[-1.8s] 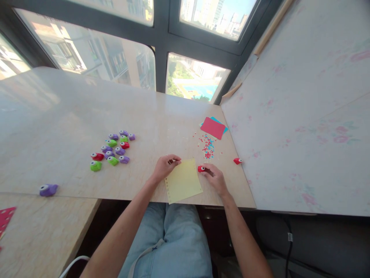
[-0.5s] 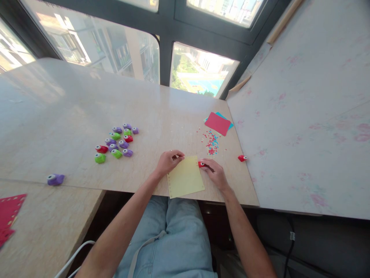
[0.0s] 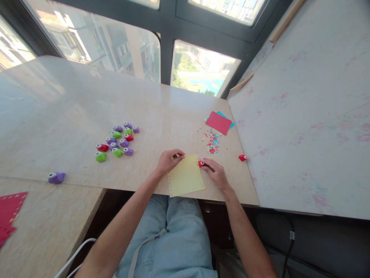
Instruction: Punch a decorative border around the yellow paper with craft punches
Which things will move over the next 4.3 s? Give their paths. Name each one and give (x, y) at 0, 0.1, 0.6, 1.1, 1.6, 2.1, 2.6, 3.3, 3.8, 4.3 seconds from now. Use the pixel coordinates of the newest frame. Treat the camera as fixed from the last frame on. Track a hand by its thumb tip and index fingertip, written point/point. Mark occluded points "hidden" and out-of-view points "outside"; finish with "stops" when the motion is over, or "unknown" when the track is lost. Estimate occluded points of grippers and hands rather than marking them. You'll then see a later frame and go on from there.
right hand: (204, 166)/(200, 161) (204, 166)/(200, 161) (204, 167)/(200, 162) (203, 168)/(198, 162) (203, 170)/(200, 161) (208, 163)/(207, 166) (201, 162)/(205, 168) (198, 163)/(206, 169) stops

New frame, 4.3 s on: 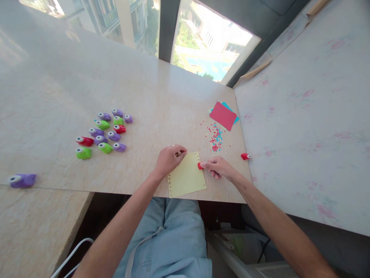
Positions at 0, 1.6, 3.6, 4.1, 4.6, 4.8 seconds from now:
small red craft punch: (201, 166) (211, 156) (147, 152) (143, 145) (142, 131) (142, 131)
right hand: (200, 164)/(210, 171) (213, 158)/(212, 161) (139, 163)/(148, 155) (135, 168)/(135, 138) (148, 163)/(141, 143) (180, 157)/(178, 143)

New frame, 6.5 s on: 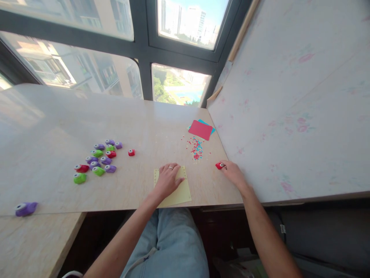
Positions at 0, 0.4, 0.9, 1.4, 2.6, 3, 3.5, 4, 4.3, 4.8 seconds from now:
red craft punch: (220, 166) (211, 170) (197, 174) (192, 176) (188, 178) stops
left hand: (183, 178)/(181, 169) (182, 176)/(181, 167) (178, 167)/(181, 168) (178, 165)/(181, 165) stops
right hand: (223, 168)/(216, 163) (212, 173)/(206, 168) (196, 177)/(193, 171) (192, 180)/(191, 176) (187, 182)/(188, 177) (187, 182)/(187, 177) (190, 173)/(193, 177) (187, 177)/(196, 182) stops

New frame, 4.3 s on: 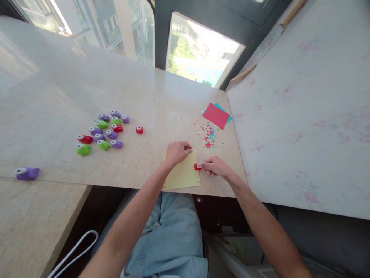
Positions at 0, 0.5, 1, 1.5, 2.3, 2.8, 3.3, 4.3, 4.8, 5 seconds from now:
red craft punch: (198, 166) (198, 167) (198, 167) (208, 162) (217, 162) (209, 175) stops
right hand: (197, 165)/(205, 171) (198, 166)/(204, 173) (197, 170)/(197, 162) (208, 163)/(208, 161) (221, 161)/(215, 163) (202, 166)/(205, 174) (200, 167)/(204, 173) stops

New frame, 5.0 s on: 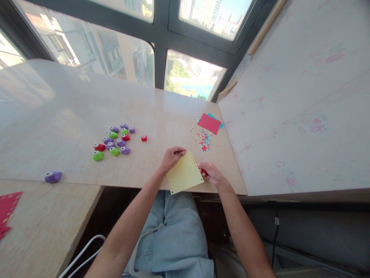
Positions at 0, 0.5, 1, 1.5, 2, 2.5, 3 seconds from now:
red craft punch: (203, 171) (204, 171) (205, 172) (214, 165) (214, 165) (177, 140) (144, 153)
right hand: (197, 165)/(200, 170) (197, 165)/(200, 170) (198, 166)/(200, 171) (211, 156)/(211, 154) (212, 158)/(213, 157) (168, 142)/(170, 142) (143, 158)/(144, 158)

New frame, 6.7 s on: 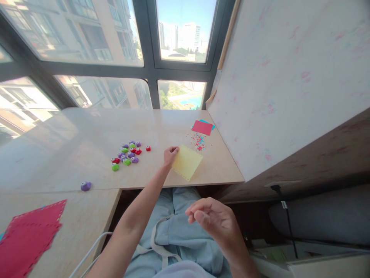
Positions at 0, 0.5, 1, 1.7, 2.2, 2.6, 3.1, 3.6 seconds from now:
yellow paper sheet: (187, 162) (179, 157) (182, 163) (181, 158) (182, 158) (182, 157) (182, 154) (177, 158)
left hand: (178, 148)/(179, 149) (174, 164)/(168, 164) (178, 171)/(174, 170) (153, 158)/(151, 155) (152, 151)/(148, 145) (156, 150)/(150, 145) (158, 150)/(155, 151) (158, 147)/(155, 148)
right hand: (198, 213)/(192, 215) (186, 180)/(186, 179) (195, 165)/(194, 165) (191, 157)/(192, 159) (192, 156)/(193, 158) (192, 154)/(193, 157) (192, 153)/(192, 155) (188, 154)/(189, 157)

